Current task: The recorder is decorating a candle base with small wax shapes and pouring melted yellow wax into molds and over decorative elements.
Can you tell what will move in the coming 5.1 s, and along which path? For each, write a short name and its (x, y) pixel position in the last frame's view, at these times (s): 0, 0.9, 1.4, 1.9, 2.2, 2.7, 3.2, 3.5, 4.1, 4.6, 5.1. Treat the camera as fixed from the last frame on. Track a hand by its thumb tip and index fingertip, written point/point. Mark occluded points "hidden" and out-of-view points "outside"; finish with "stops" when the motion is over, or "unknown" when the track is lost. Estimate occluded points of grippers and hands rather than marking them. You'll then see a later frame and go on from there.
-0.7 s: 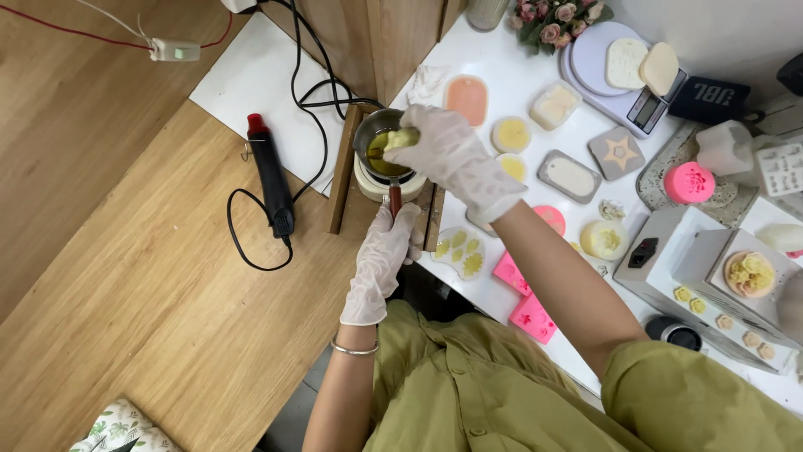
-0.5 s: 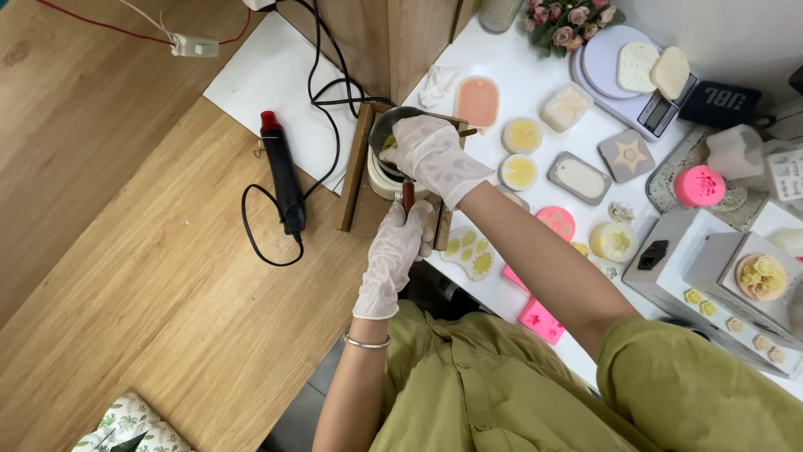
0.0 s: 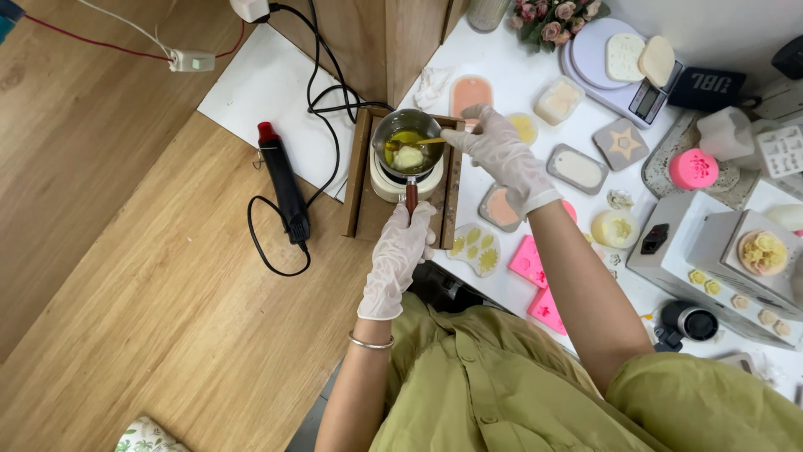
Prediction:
pale yellow wax chunk: (408, 157) (397, 147) (409, 138) hidden hidden hidden hidden hidden (405, 145) stops
small wooden stirring spoon: (423, 142) (407, 141) hidden hidden hidden hidden hidden hidden hidden (437, 110) (433, 131)
left hand: (426, 207)/(432, 211) (416, 207)/(424, 212) (420, 204)/(427, 210) (421, 201)/(427, 214) (412, 197)/(423, 213) (419, 201)/(421, 213) (422, 200)/(425, 217) (425, 201)/(425, 218) (410, 202)/(416, 207) (417, 202)/(420, 208) (401, 198)/(404, 206)
right hand: (452, 124)/(474, 113) (427, 147)/(419, 146) (423, 131)/(418, 138) (407, 144)/(406, 135) (401, 141)/(406, 134) (399, 136)/(405, 129) (396, 134)/(403, 130) (400, 124)/(403, 125) (417, 117)/(412, 122) (451, 103)/(447, 105) (449, 134)/(446, 124)

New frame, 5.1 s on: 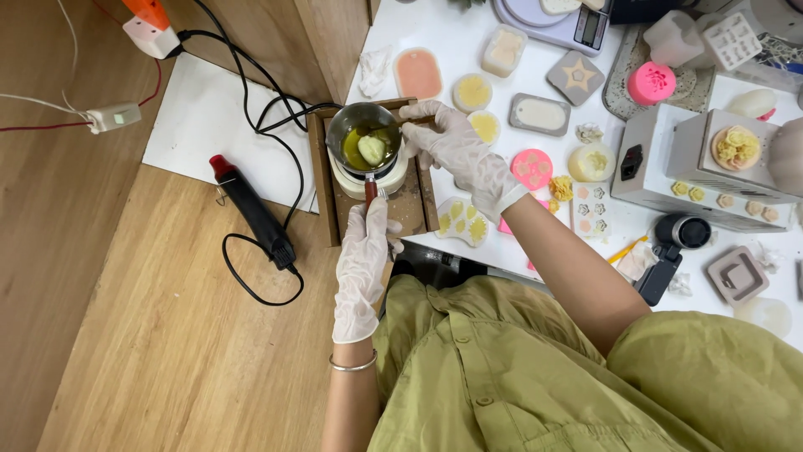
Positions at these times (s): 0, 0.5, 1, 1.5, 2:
small wooden stirring spoon: (394, 126) (410, 133) stops
left hand: (380, 205)/(386, 211) (350, 223)/(332, 217) (496, 176)/(504, 170) (641, 175)/(650, 180) (671, 188)/(668, 196)
right hand: (409, 126)/(404, 116) (520, 138)/(509, 121) (690, 240)/(679, 229) (638, 291)/(648, 268) (724, 297)/(748, 284)

